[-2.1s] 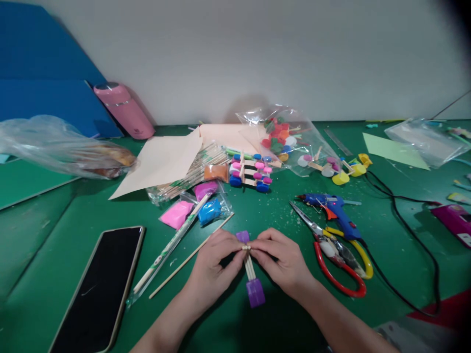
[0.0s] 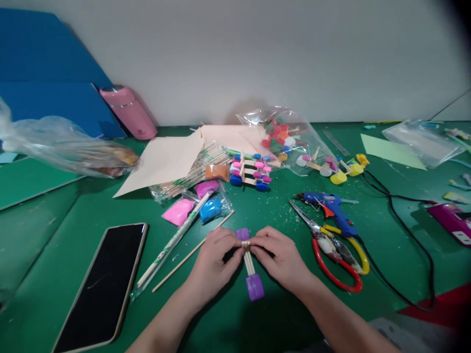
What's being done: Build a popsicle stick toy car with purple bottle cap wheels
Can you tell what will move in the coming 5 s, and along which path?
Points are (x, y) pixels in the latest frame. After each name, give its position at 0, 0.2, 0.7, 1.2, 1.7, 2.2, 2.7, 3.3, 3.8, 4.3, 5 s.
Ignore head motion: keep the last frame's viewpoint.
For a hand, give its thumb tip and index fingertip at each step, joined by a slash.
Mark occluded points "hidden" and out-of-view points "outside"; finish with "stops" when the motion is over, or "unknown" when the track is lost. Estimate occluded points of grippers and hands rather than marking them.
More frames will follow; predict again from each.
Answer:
left hand: (243, 248)/(247, 251) (243, 248)/(246, 249) (243, 248)/(247, 251) (233, 248)/(242, 242) (248, 257)/(246, 231) (246, 249)/(250, 237) (247, 246)/(254, 245) (248, 246)/(253, 250) stops
right hand: (253, 248)/(241, 243) (253, 247)/(241, 243) (253, 248)/(241, 243) (260, 242)/(250, 235) (260, 241)/(252, 235) (255, 249)/(248, 241) (253, 246)/(244, 244) stops

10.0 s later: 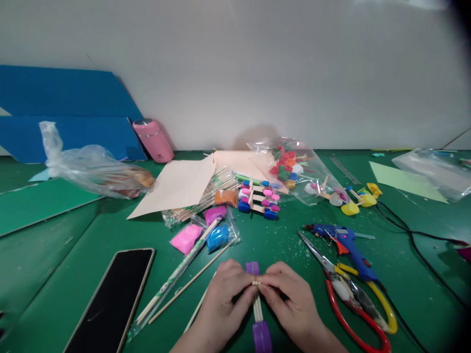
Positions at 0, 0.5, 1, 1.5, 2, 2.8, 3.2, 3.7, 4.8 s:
stick assembly with purple ends: (258, 308) (258, 308) (259, 312) (263, 324) (262, 322) (264, 325) (277, 334) stops
thin wooden stick: (197, 309) (197, 309) (197, 309) (197, 309) (197, 309) (197, 309) (197, 309) (183, 316) outside
left hand: (258, 286)/(262, 292) (258, 286)/(262, 291) (258, 289)/(263, 289) (261, 288)/(264, 289) (261, 285)/(265, 293) (260, 294)/(263, 279) (207, 259)/(215, 250) (192, 308)/(189, 318) outside
right hand: (262, 288)/(253, 285) (262, 287)/(253, 285) (263, 288)/(255, 284) (264, 292)/(256, 280) (264, 287)/(254, 281) (264, 288)/(256, 282) (272, 286)/(264, 270) (281, 282)/(271, 267) (305, 336)/outside

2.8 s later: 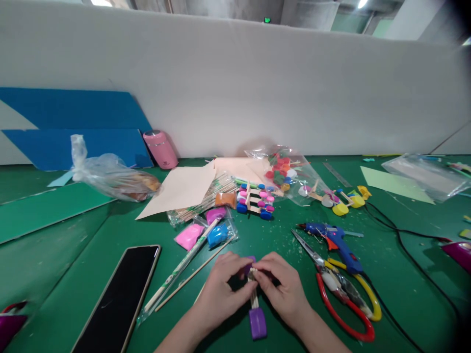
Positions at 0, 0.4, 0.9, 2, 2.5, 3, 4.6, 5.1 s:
thin wooden stick: (199, 296) (199, 296) (186, 305) (250, 335) (250, 331) (248, 326) (230, 305) (237, 317)
scissors with red and yellow handles: (333, 280) (333, 280) (333, 280) (333, 280) (333, 280) (333, 280) (311, 335) (321, 340)
left hand: (255, 281)/(258, 269) (208, 246)/(216, 240) (195, 295)/(192, 306) (284, 324)/(292, 337) (286, 317)/(292, 334) (279, 311)/(287, 313) (258, 301)/(267, 318) (268, 308)/(275, 333)
right hand: (258, 276)/(251, 271) (265, 274)/(258, 260) (272, 270)/(264, 257) (288, 306)/(285, 324) (307, 291)/(313, 319) (348, 299)/(342, 272) outside/(297, 300) unknown

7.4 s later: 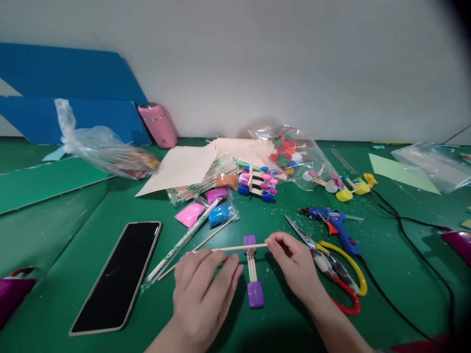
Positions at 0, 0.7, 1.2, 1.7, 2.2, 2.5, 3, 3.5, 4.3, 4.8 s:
left hand: (234, 267)/(241, 262) (239, 250)/(245, 246) (238, 251)/(245, 245) (238, 251)/(244, 246) (238, 252)/(243, 248) (238, 252)/(244, 246) (238, 252)/(243, 246) (238, 252)/(243, 248) (241, 253)/(244, 247) (242, 250)/(246, 245)
right hand: (269, 242)/(266, 250) (270, 244)/(267, 252) (279, 238)/(266, 243) (279, 238)/(266, 243) (279, 239)/(265, 244) (279, 238)/(265, 244) (279, 238)/(265, 244) (278, 239)/(265, 244) (273, 243)/(266, 248) (271, 242)/(265, 248)

